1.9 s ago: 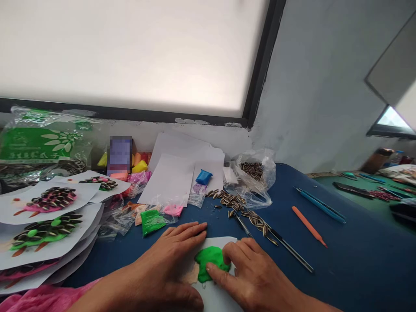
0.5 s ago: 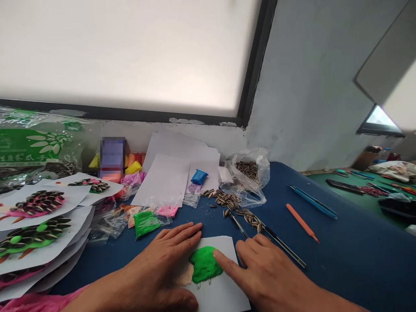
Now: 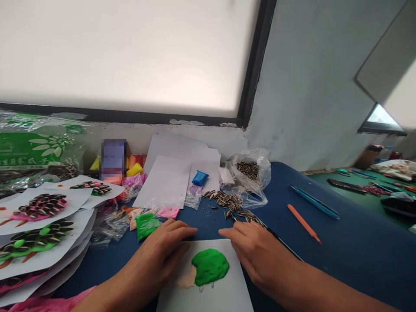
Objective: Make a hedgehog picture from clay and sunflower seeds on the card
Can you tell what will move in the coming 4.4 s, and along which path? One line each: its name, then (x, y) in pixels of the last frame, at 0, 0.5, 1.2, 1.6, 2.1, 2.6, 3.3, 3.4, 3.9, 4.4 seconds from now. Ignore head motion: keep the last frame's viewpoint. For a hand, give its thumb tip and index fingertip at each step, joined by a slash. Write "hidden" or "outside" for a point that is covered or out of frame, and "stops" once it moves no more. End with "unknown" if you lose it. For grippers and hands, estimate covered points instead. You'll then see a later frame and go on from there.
white card with green clay hedgehog: (205, 277) (200, 278) (192, 279) stops
left hand: (186, 243)/(199, 237) (182, 241)/(183, 246) (190, 240)/(183, 257) (184, 242)/(188, 246) (184, 243)/(187, 248) (184, 243)/(188, 247) (182, 244)/(194, 243) (182, 242)/(195, 244) stops
right hand: (236, 241)/(219, 238) (225, 235)/(224, 244) (221, 255)/(205, 253) (204, 275)/(199, 262) (212, 276)/(199, 265) (221, 285)/(206, 274) (223, 285)/(207, 274) (222, 288)/(207, 278) (227, 279)/(213, 274) (223, 287)/(209, 280)

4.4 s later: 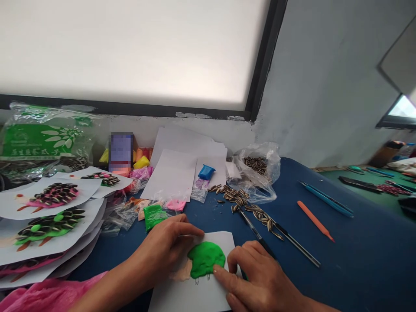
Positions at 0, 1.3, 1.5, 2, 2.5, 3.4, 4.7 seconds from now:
right hand: (232, 280)/(218, 273) (234, 280)/(223, 271) (239, 269)/(224, 271) (237, 267)/(221, 259) (226, 289)/(215, 259) (214, 282)/(206, 257) (220, 286)/(210, 248)

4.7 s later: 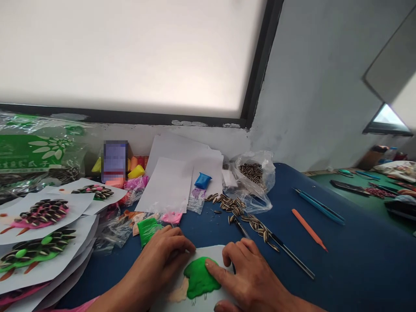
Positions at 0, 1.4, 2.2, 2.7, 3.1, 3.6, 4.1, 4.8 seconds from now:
right hand: (216, 306)/(206, 263) (210, 293)/(214, 256) (194, 299)/(201, 258) (204, 290)/(210, 241) (209, 298)/(212, 242) (214, 269)/(220, 243) (232, 268)/(217, 274) (223, 288)/(201, 278)

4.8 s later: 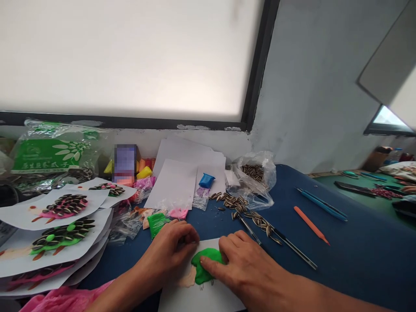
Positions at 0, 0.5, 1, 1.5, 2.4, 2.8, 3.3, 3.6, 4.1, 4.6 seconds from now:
small bag of green clay: (158, 223) (158, 223) (166, 227) (168, 228) (168, 211) (164, 211) (167, 216) (165, 215) (169, 219) (169, 217)
small lump of green clay: hidden (220, 237) (197, 209) (194, 209) (189, 209) (187, 208) (177, 211) hidden hidden hidden
left hand: (193, 242)/(196, 248) (180, 216)/(187, 214) (173, 224)/(178, 200) (174, 218)/(183, 201) (175, 216)/(168, 231) (175, 212)/(170, 230) (174, 214)/(170, 231) (177, 219)/(171, 236) (177, 210)/(175, 219) (182, 208)/(185, 213)
right hand: (228, 277)/(207, 267) (213, 242)/(211, 241) (190, 210)/(193, 218) (183, 219)/(178, 224) (179, 214)/(183, 209) (177, 210)/(179, 207) (179, 213)/(174, 210) (180, 216)/(179, 216) (178, 215)/(174, 221) (180, 210)/(179, 213)

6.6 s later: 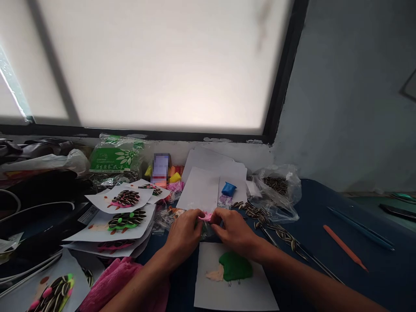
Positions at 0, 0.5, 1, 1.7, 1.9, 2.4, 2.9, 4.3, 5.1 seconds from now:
small bag of green clay: (203, 228) (204, 231) (204, 228) (190, 216) hidden hidden hidden (174, 221) (177, 221)
small bag of pink clay: (207, 216) (207, 216) (207, 216) (207, 213) (209, 211) (207, 219) (203, 224) (210, 210) (207, 210)
left hand: (199, 220)/(205, 217) (201, 222)/(203, 230) (204, 227)/(207, 225) (187, 232)/(200, 223) (185, 233)/(200, 218) (194, 219)/(196, 206) (203, 218)/(195, 232) (196, 223)/(200, 227) (206, 238)/(210, 243)
right hand: (213, 225)/(210, 228) (207, 232)/(207, 237) (224, 209)/(221, 209) (216, 208)/(213, 198) (219, 206)/(216, 208) (218, 215)/(215, 216) (210, 211)/(216, 221) (222, 206)/(222, 213) (219, 213)/(218, 218)

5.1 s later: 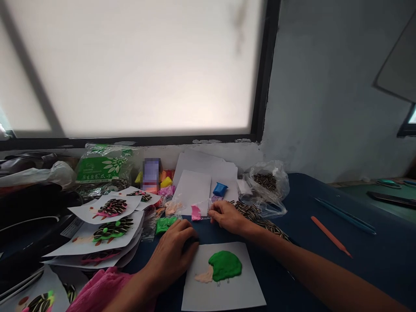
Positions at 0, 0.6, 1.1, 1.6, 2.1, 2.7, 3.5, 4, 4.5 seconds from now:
small bag of green clay: (165, 225) (173, 220) (194, 227) (199, 229) (196, 235) (205, 237) (205, 229) hidden hidden
small bag of pink clay: (198, 211) (196, 215) (199, 209) (202, 208) (212, 186) (206, 206) (208, 198) (213, 199) hidden
small bag of peach clay: (171, 209) (171, 209) (173, 205) (182, 207) (191, 204) (191, 204) (191, 204) hidden hidden
left hand: (196, 240)/(200, 244) (167, 224)/(177, 213) (179, 230)/(192, 216) (190, 227)/(188, 213) (183, 222)/(181, 212) (207, 234)/(206, 220) (205, 229)/(205, 217) (206, 232)/(210, 234) (195, 228)/(202, 226)
right hand: (210, 213)/(209, 218) (211, 215)/(207, 211) (214, 211)/(210, 212) (214, 205)/(213, 209) (224, 185)/(222, 190) (223, 201)/(217, 198) (207, 216)/(201, 212) (181, 214)/(173, 220) (187, 207)/(183, 210)

